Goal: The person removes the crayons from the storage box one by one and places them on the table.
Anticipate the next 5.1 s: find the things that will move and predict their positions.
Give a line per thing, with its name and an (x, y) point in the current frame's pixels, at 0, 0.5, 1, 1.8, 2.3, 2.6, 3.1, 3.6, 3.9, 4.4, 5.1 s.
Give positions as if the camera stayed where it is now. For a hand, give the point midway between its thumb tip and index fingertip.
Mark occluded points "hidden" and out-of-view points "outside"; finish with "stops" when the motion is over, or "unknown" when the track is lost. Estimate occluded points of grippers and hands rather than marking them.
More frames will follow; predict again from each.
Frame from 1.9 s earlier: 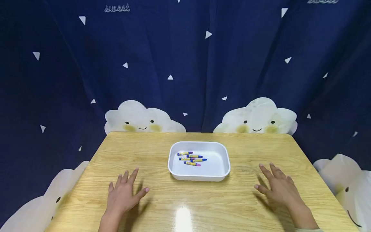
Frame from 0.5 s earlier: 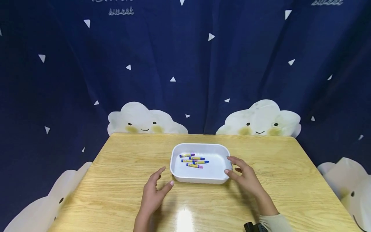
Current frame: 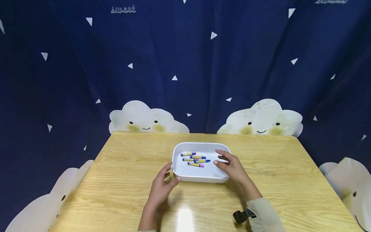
blue crayon with yellow wrapper: (202, 161) (202, 161) (202, 161) (201, 161) (200, 159) (200, 158) (210, 159) (231, 154) (240, 155) stops
right hand: (217, 156) (209, 153) (207, 154) (208, 162) (207, 160) (208, 159) (218, 159) (239, 155) (247, 155) (250, 154) (247, 153)

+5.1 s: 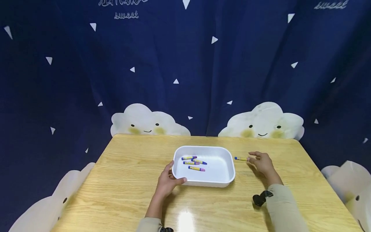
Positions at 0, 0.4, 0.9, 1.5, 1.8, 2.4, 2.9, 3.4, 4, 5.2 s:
dark blue crayon with yellow wrapper: (199, 162) (199, 162) (199, 162) (199, 162) (199, 162) (199, 162) (199, 161) (197, 158) (208, 157) (241, 162)
right hand: (248, 155) (243, 153) (230, 151) (216, 150) (209, 152) (204, 158) (205, 163) (204, 158) (215, 158) (248, 162)

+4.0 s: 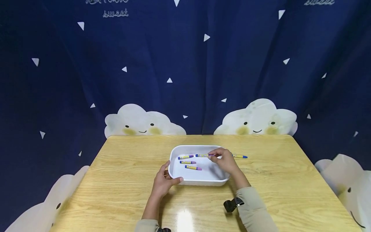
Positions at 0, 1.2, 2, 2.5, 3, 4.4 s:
dark blue crayon with yellow wrapper: (203, 155) (236, 159) (241, 163) stops
right hand: (210, 157) (243, 160) (248, 163) (247, 163) (243, 156) (209, 151)

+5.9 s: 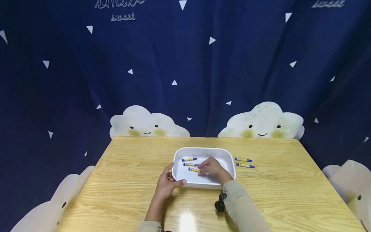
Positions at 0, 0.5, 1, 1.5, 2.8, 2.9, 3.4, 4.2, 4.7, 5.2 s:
pink crayon with yellow wrapper: (196, 170) (196, 169) (195, 167) (201, 165) (235, 166) (238, 167) (247, 169) (245, 172) stops
right hand: (200, 170) (201, 170) (201, 166) (207, 164) (241, 166) (244, 167) (252, 170) (250, 171) (242, 159) (224, 156)

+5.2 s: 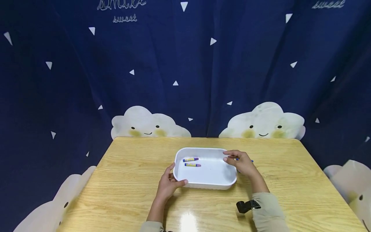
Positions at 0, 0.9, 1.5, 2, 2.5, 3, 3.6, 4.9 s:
light purple crayon with yellow wrapper: (193, 165) (193, 165) (192, 165) (192, 163) (191, 159) (200, 161) (214, 164) (249, 176)
right hand: (225, 156) (203, 158) (197, 165) (198, 164) (197, 160) (207, 162) (220, 166) (255, 177)

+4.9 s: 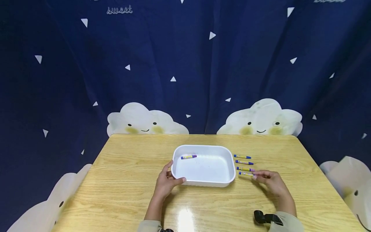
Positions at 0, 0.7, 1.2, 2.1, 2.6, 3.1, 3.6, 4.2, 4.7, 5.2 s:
dark purple crayon with yellow wrapper: (188, 157) (188, 157) (188, 157) (188, 157) (188, 157) (188, 157) (187, 158) (187, 165) (187, 165) (187, 162)
right hand: (253, 174) (253, 177) (253, 176) (223, 157) (206, 154) (195, 155) (192, 158) (191, 165) (193, 166) (194, 161)

